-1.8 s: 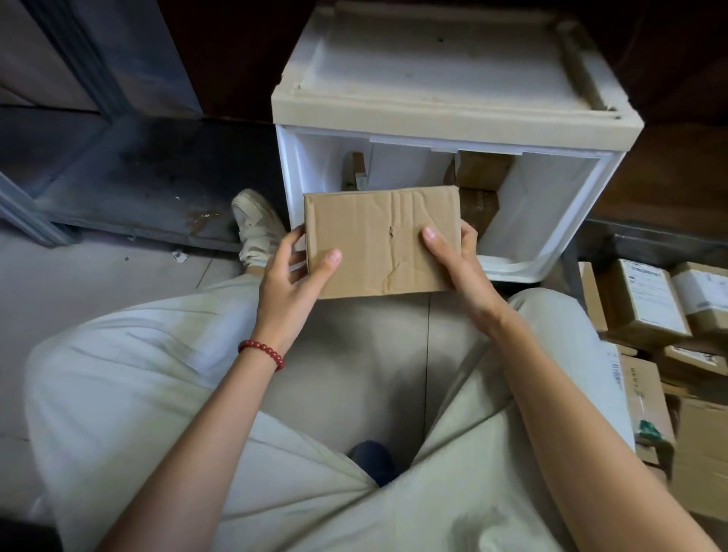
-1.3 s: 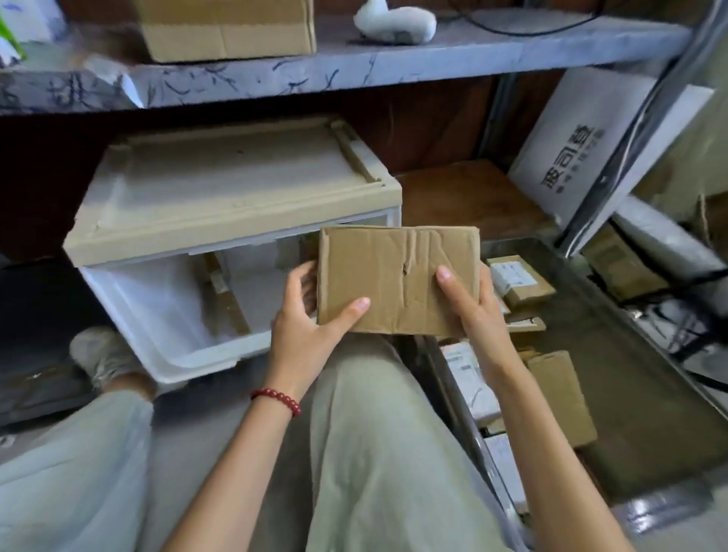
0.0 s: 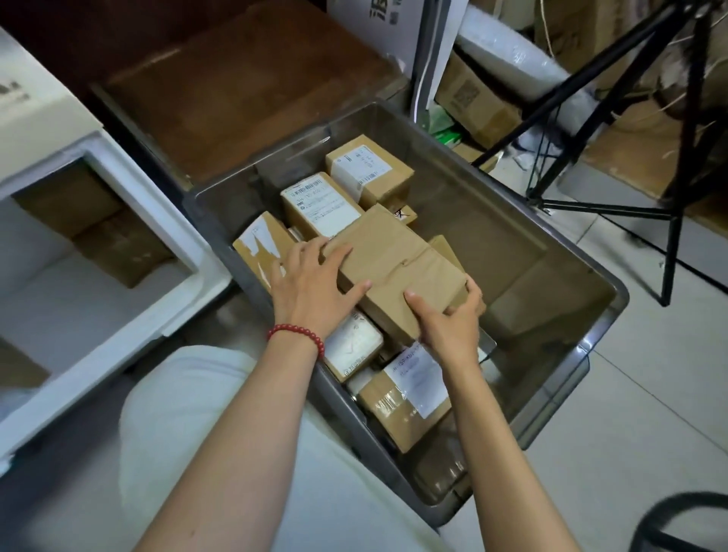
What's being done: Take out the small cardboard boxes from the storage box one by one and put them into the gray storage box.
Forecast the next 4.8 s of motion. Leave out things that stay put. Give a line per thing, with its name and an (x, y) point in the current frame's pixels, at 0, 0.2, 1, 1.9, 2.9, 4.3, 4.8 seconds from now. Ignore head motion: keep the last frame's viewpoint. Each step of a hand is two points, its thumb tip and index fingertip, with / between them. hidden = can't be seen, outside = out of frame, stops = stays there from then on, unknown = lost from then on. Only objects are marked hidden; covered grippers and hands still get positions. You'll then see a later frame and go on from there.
plain creased cardboard box: (394, 271) (398, 270) (382, 283) stops
left hand: (367, 274)/(345, 237) (367, 273)/(343, 236) (131, 331)/(86, 293) outside outside outside outside
right hand: (400, 287)/(458, 270) (413, 289)/(462, 277) (187, 330)/(213, 265) outside/(12, 356) (0, 361)/(11, 318) outside/(43, 357) outside/(46, 395)

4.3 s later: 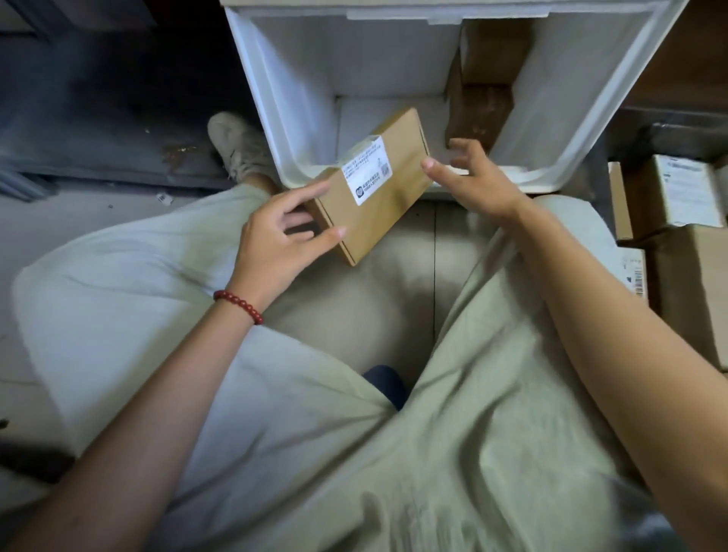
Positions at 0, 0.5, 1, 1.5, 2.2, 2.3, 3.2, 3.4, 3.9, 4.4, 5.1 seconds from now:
flat cardboard box with labels: (371, 184) (361, 219) (346, 207) (352, 178) (369, 184) (377, 184) outside outside outside outside outside
left hand: (342, 229)/(330, 184) (307, 237)/(294, 201) (271, 218)/(253, 205) (257, 189)/(259, 193) (299, 177)/(289, 167) (327, 195)/(307, 163) outside outside outside outside (704, 333)/(695, 318)
right hand: (421, 160)/(452, 142) (382, 184)/(417, 168) (386, 156)/(407, 173) (396, 183)/(423, 149) (429, 135)/(439, 156) (426, 142)/(440, 153) outside outside outside outside outside

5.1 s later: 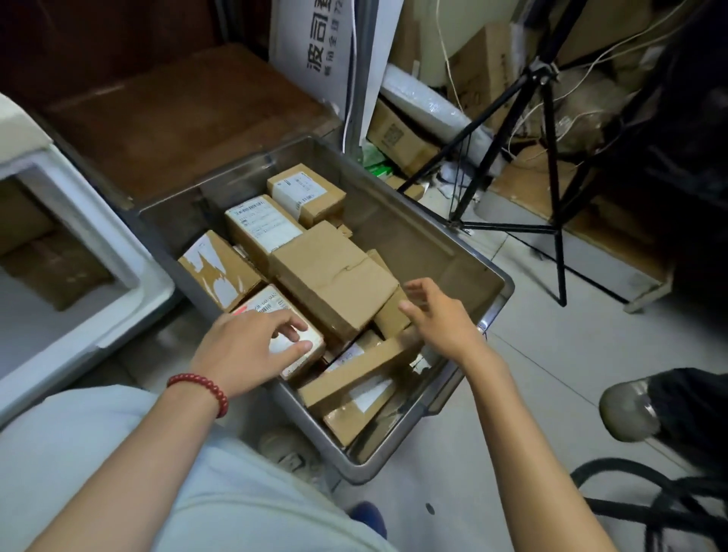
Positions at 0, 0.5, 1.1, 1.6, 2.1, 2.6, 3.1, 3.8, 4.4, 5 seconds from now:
worn cardboard box with white logo: (59, 271) (59, 271) (59, 271) (59, 271) (59, 271) (43, 269) (40, 278) outside outside outside
left hand: (311, 337)/(306, 325) (194, 330)/(183, 316) outside outside outside outside outside outside outside outside
right hand: (399, 303)/(400, 287) (268, 317)/(283, 287) outside outside (13, 304)/(35, 257) outside/(39, 242) outside/(45, 250) outside outside outside

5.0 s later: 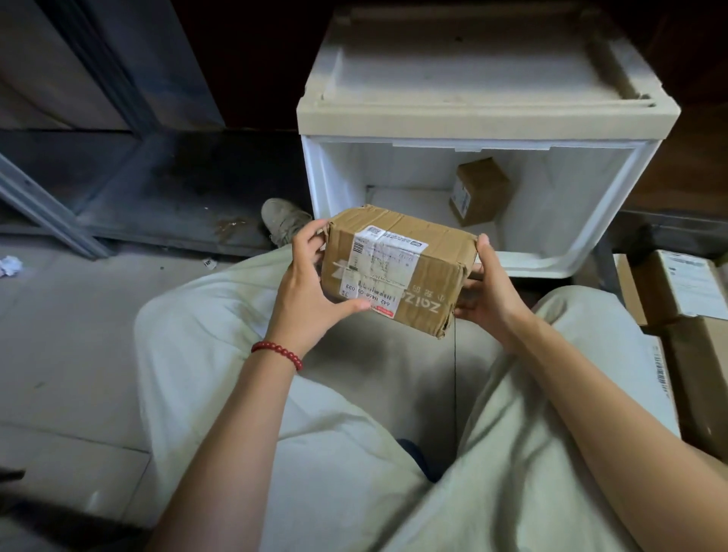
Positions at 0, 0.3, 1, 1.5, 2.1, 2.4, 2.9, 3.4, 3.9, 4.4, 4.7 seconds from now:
worn cardboard box with white logo: (397, 269) (397, 266) (400, 237) (431, 241) outside outside outside outside outside outside outside
left hand: (372, 306)/(330, 223) (367, 320)/(332, 214) (398, 303)/(345, 215) (406, 286)/(372, 220) (661, 262)/(653, 184) outside outside outside outside outside outside
right hand: (476, 237)/(443, 271) (487, 234)/(443, 265) (485, 225)/(464, 268) (460, 243)/(477, 231) outside outside outside outside outside outside outside

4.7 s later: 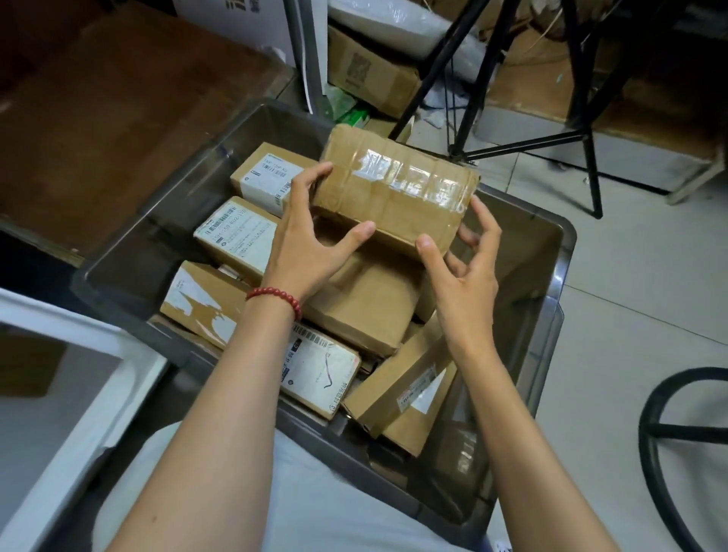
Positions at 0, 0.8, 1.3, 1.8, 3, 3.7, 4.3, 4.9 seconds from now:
worn cardboard box with white logo: (395, 189) (395, 214) (437, 270) stops
small cardboard box with barcode label: (28, 362) (28, 362) (28, 362) (28, 362) outside outside outside outside
left hand: (370, 224)/(330, 164) (381, 251)/(342, 191) (243, 330)/(193, 288) outside outside outside outside outside
right hand: (421, 238)/(473, 196) (417, 248)/(448, 222) (291, 303)/(310, 256) outside outside outside outside outside

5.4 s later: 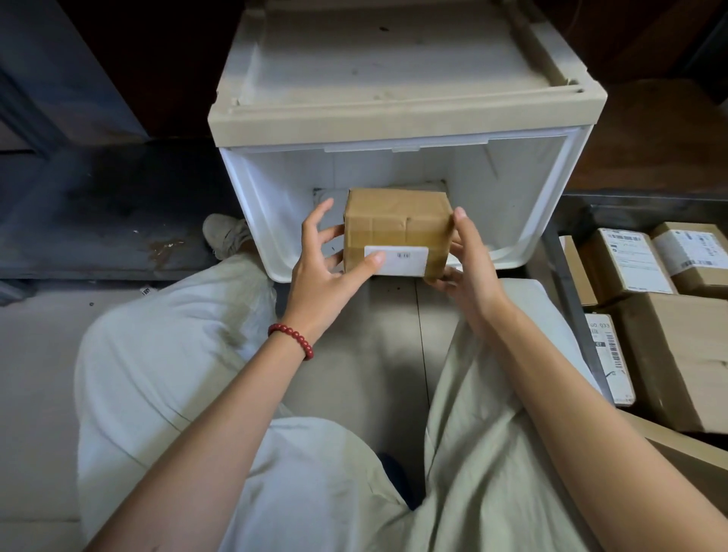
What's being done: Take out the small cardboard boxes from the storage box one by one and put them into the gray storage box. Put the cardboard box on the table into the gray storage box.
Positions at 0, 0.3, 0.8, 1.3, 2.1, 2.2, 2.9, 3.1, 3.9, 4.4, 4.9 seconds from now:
small cardboard box with barcode label: (397, 232) (390, 227) (519, 211) (679, 262) (667, 237) (660, 233) (605, 244) (613, 246) hidden hidden hidden
left hand: (381, 257)/(336, 202) (380, 256)/(337, 205) (483, 220)/(465, 166) (647, 269)/(633, 209) (665, 234)/(644, 186) (659, 230)/(640, 182) (610, 256)/(604, 220) (618, 257)/(620, 224) outside outside outside
right hand: (453, 212)/(428, 220) (424, 222)/(425, 223) (556, 200)/(579, 195) (727, 276)/outside (682, 259)/outside (674, 259)/(722, 259) (620, 280)/(644, 264) (644, 278)/(669, 263) outside outside outside

